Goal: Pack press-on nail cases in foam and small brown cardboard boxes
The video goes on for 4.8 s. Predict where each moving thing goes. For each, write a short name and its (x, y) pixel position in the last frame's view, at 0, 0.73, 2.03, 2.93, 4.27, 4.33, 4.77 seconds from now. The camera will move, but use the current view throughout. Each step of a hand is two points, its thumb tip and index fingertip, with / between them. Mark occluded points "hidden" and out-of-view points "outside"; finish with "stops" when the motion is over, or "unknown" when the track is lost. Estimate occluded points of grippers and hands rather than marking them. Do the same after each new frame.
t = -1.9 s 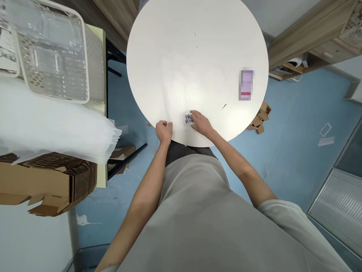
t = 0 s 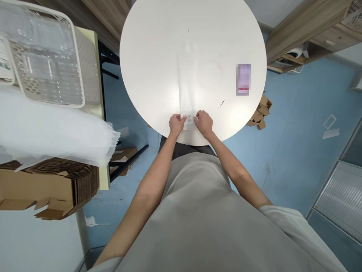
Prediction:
white foam wrapping sheet: (188, 91) (190, 89) (189, 91) (190, 102) (189, 108) stops
right hand: (195, 117)/(194, 116) (190, 132)/(184, 117) (189, 106)/(194, 107) (186, 125)/(186, 118) (186, 128)/(185, 119) (186, 128)/(185, 120) (187, 108)/(189, 109)

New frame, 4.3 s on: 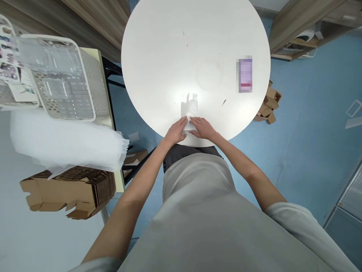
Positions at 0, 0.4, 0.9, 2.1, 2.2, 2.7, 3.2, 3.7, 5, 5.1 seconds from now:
white foam wrapping sheet: (190, 112) (190, 111) (191, 112) (146, 82) (142, 74) (143, 67) stops
small brown cardboard box: (59, 195) (59, 195) (59, 195) (59, 195) (59, 195) (59, 195) (59, 195) (59, 195) (57, 199) (51, 201)
left hand: (185, 133)/(189, 119) (183, 115)/(184, 117) (186, 119)/(190, 113) unknown
right hand: (189, 131)/(188, 122) (189, 111)/(192, 111) (187, 121)/(189, 112) (153, 84)/(157, 84) (150, 75)/(154, 75) (150, 70)/(153, 69) (156, 109)/(159, 111) (135, 148)/(141, 147) (108, 195)/(113, 192) (108, 196)/(114, 193)

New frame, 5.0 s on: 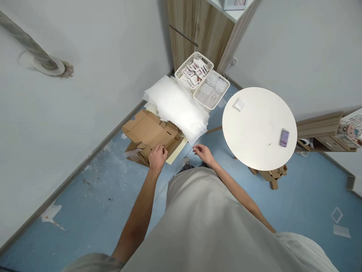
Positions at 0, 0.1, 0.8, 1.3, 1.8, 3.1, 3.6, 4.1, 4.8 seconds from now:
small brown cardboard box: (147, 133) (146, 131) (211, 124) (261, 127) (249, 131) stops
left hand: (164, 149)/(166, 147) (158, 149)/(159, 145) (206, 143)/(219, 135) (245, 144)/(255, 143) (242, 146)/(245, 145) (239, 132)/(239, 131) (230, 129)/(228, 127) (241, 135)/(238, 133) (237, 135)/(237, 133)
right hand: (194, 148)/(193, 150) (193, 150)/(193, 151) (233, 135)/(233, 120) (273, 141)/(268, 138) (262, 145)/(260, 146) (243, 147)/(250, 134) (246, 143)/(250, 133) stops

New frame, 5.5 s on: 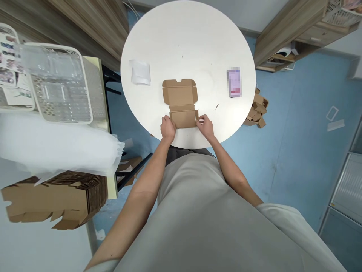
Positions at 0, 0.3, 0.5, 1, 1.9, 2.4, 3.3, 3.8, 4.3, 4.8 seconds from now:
white foam wrapping sheet: (140, 73) (140, 73) (140, 73) (140, 73) (141, 75) (146, 85) (154, 104) (151, 103) (169, 112) (189, 122)
left hand: (171, 123)/(171, 120) (172, 125)/(173, 122) (173, 126)/(173, 123) (170, 112)/(165, 109) (146, 76)/(130, 70) unknown
right hand: (196, 119)/(198, 120) (195, 122)/(197, 121) (198, 122)/(197, 121) (197, 110)/(201, 108) (199, 119)/(202, 117) (201, 122)/(204, 120) (197, 118)/(197, 112) (197, 117)/(201, 111) (203, 122)/(206, 117) (200, 122)/(200, 121)

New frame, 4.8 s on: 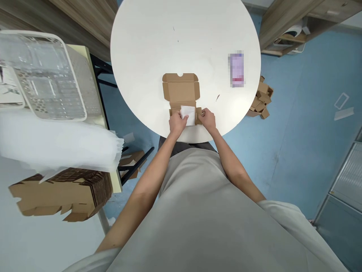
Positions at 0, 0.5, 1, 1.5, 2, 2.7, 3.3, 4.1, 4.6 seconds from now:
small brown cardboard box: (182, 100) (184, 100) (184, 101) (186, 117) (189, 124) (190, 126) (189, 118) stops
left hand: (187, 116)/(183, 115) (180, 111)/(173, 106) (171, 98)/(171, 93) (171, 115)/(174, 106) (175, 126)/(176, 117) (177, 137)/(181, 123) (176, 118)/(176, 114) (175, 123)/(178, 115) (177, 121)/(176, 113)
right hand: (200, 115)/(200, 114) (195, 114)/(197, 110) (193, 95)/(196, 102) (198, 117)/(197, 112) (201, 124)/(198, 114) (203, 136)/(198, 123) (202, 113)/(201, 116) (204, 120)/(201, 115) (202, 120)/(203, 116)

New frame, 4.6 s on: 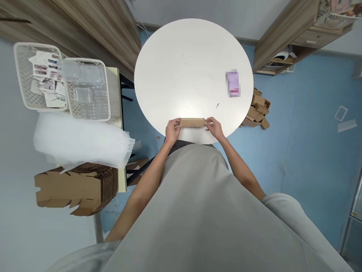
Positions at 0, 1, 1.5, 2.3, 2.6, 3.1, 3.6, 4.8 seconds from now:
small brown cardboard box: (192, 123) (193, 125) (199, 135) (240, 134) (261, 138) (274, 131) (274, 131) hidden
left hand: (182, 123)/(181, 117) (185, 130)/(181, 123) (189, 141)/(187, 137) (233, 140)/(229, 136) (256, 142)/(252, 140) (267, 141)/(263, 138) (246, 138)/(240, 137) (151, 151)/(148, 143)
right hand: (203, 122)/(204, 120) (202, 130)/(205, 126) (211, 143)/(213, 141) (257, 141)/(252, 141) (274, 140)/(272, 143) (279, 140)/(278, 141) (261, 131)/(261, 132) (160, 131)/(161, 131)

